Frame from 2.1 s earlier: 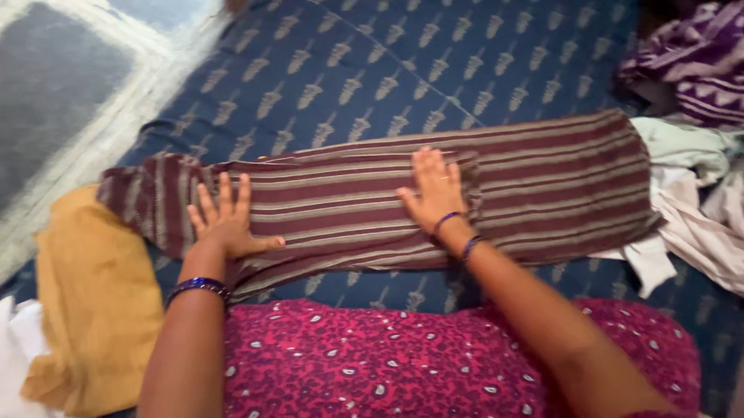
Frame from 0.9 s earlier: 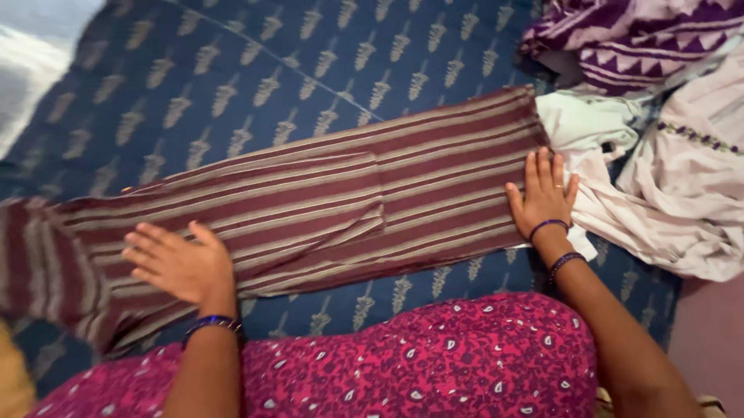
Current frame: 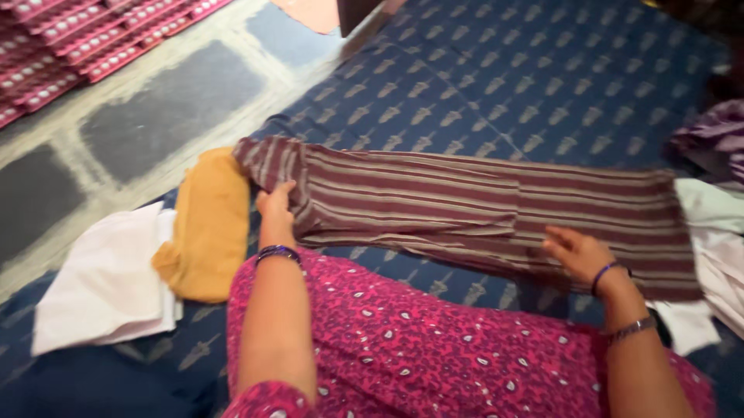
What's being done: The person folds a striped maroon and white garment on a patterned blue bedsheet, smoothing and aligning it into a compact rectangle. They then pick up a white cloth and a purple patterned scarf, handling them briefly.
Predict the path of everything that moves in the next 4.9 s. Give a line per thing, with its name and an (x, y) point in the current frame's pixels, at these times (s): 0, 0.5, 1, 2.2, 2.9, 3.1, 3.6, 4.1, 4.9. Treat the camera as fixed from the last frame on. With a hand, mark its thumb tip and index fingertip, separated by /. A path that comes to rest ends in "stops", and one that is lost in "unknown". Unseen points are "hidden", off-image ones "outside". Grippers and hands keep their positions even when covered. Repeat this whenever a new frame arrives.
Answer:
maroon striped garment: (465, 215) (527, 209) (544, 225) (474, 215) (473, 221) (475, 220) (480, 222) (492, 221) (479, 225)
left hand: (292, 182)/(273, 182) (509, 211)/(506, 161) (497, 251)/(488, 209) (371, 204)/(356, 184) (419, 232)/(408, 188) (419, 237)/(408, 192) (401, 213)/(393, 163) (392, 243)/(395, 193) (396, 211)/(377, 201)
right hand: (547, 246)/(549, 231) (634, 215)/(596, 216) (614, 226)/(614, 230) (587, 263)/(579, 264) (566, 225)/(575, 229) (510, 246)/(548, 243) (546, 241)/(599, 215) (547, 247)/(574, 221) (507, 231)/(547, 203)

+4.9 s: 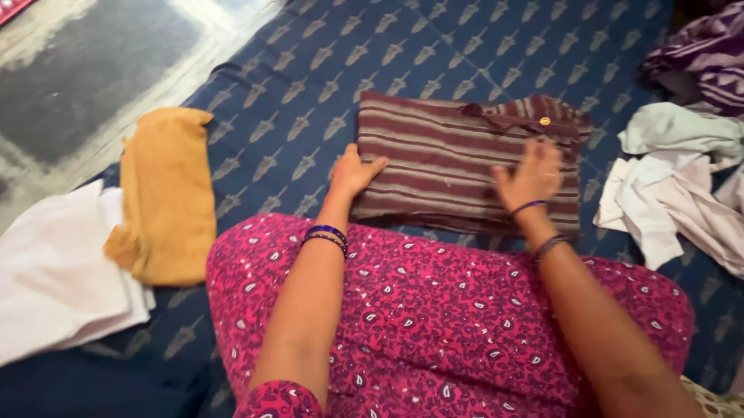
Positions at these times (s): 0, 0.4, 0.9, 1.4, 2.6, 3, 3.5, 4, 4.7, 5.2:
maroon striped garment: (468, 165) (447, 155) (434, 160) (444, 162) (451, 167) (461, 166) (463, 170) (453, 173) (396, 160) (415, 146)
left hand: (382, 158)/(361, 150) (354, 131)/(354, 116) (335, 153)/(327, 154) (360, 154)/(358, 138) (493, 216)/(492, 184) (482, 221)/(475, 181) (470, 213)/(456, 171) (371, 141)/(380, 127) (299, 155)/(275, 157) (311, 124)/(311, 115)
right hand: (495, 169)/(533, 138) (441, 161)/(456, 133) (430, 171)/(449, 141) (417, 187)/(434, 146) (501, 150)/(502, 150) (477, 158)/(500, 129) (476, 160)/(493, 137) (482, 130)/(480, 119) (500, 166)/(501, 166) (512, 142)/(501, 135)

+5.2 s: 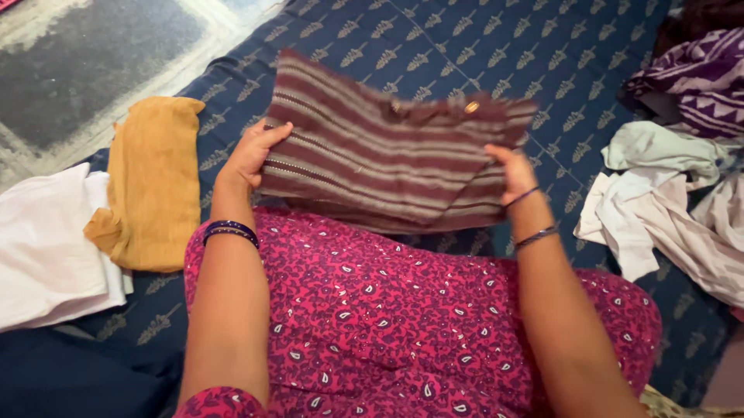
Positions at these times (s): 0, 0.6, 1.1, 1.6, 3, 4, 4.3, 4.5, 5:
maroon striped garment: (393, 151) (415, 161) (415, 157) (291, 114) hidden (409, 158) (384, 155) (358, 129) (394, 158)
left hand: (288, 126)/(289, 118) (320, 166)/(318, 162) (456, 245)/(463, 231) (136, 88)/(184, 61) (166, 124)/(201, 124) (342, 190)/(355, 185) (350, 148)/(349, 119) (300, 155)/(295, 137) (262, 179)/(256, 169)
right hand: (490, 149)/(481, 142) (499, 171)/(500, 174) (478, 138)/(472, 135) (229, 121)/(217, 89) unknown

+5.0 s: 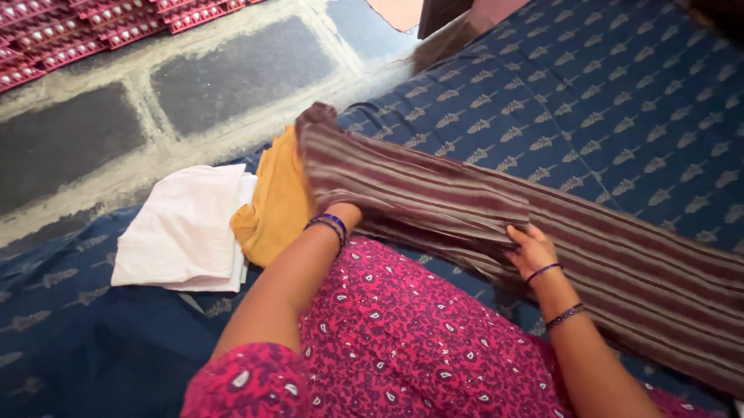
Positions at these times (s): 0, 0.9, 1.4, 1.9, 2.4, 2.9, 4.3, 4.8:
maroon striped garment: (500, 226) (493, 217) (496, 215) (492, 219) (500, 214) (576, 249) (564, 242) (570, 247)
left hand: (365, 209)/(361, 198) (377, 224)/(372, 218) (309, 170)/(286, 171) (303, 171)/(286, 178) (358, 143)/(341, 127) (507, 259)/(509, 250) (476, 245)/(470, 229) (506, 270)/(481, 259)
right hand: (510, 234)/(511, 229) (483, 229)/(484, 223) (497, 208)/(497, 207) (485, 219)/(509, 197) (487, 237)/(487, 216) (555, 227)/(540, 235) (647, 278)/(656, 271) (681, 294)/(689, 296)

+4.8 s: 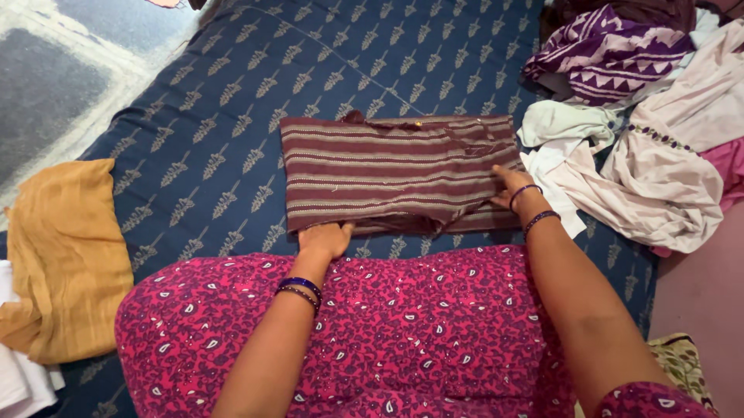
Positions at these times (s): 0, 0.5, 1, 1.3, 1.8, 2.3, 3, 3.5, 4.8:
maroon striped garment: (401, 174) (399, 177) (407, 179) (405, 183) (416, 178) (414, 180) (410, 178) (413, 185) (403, 175)
left hand: (354, 224)/(333, 223) (324, 223)/(321, 208) (328, 217)/(327, 201) (397, 222)/(391, 221) (437, 195)/(437, 210) (440, 204)/(447, 215) (443, 218)/(431, 214) (326, 200)/(313, 170) (344, 218)/(307, 177)
right hand: (492, 172)/(499, 170) (483, 184)/(496, 175) (449, 228)/(430, 197) (467, 210)/(467, 205) (462, 220)/(459, 223) (456, 190)/(441, 208) (497, 171)/(496, 173) (478, 176)/(490, 157) (286, 183)/(275, 152)

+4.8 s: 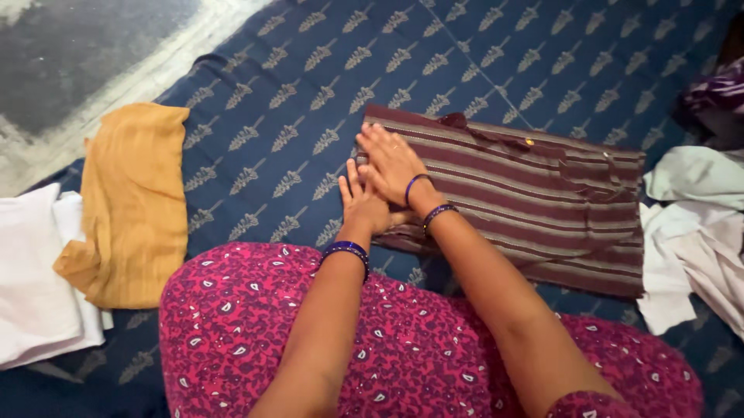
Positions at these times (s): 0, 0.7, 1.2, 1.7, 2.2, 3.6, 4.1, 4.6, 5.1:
maroon striped garment: (502, 203) (502, 203) (502, 203) (502, 203) (502, 203) (491, 221) (490, 197) (491, 180) (498, 256)
left hand: (411, 219)/(382, 166) (415, 220)/(392, 159) (414, 219)/(390, 158) (415, 219)/(391, 158) (417, 219)/(392, 157) (367, 192)/(384, 149) (378, 186)/(397, 168) (377, 181)/(394, 160) (339, 207)/(346, 197)
right hand: (361, 170)/(357, 134) (462, 180)/(477, 144) (557, 164)/(578, 140) (573, 170)/(605, 152) (566, 180)/(610, 171) (426, 210)/(421, 184) (485, 233)/(477, 194) (589, 228)/(586, 211) (693, 258)/(701, 254)

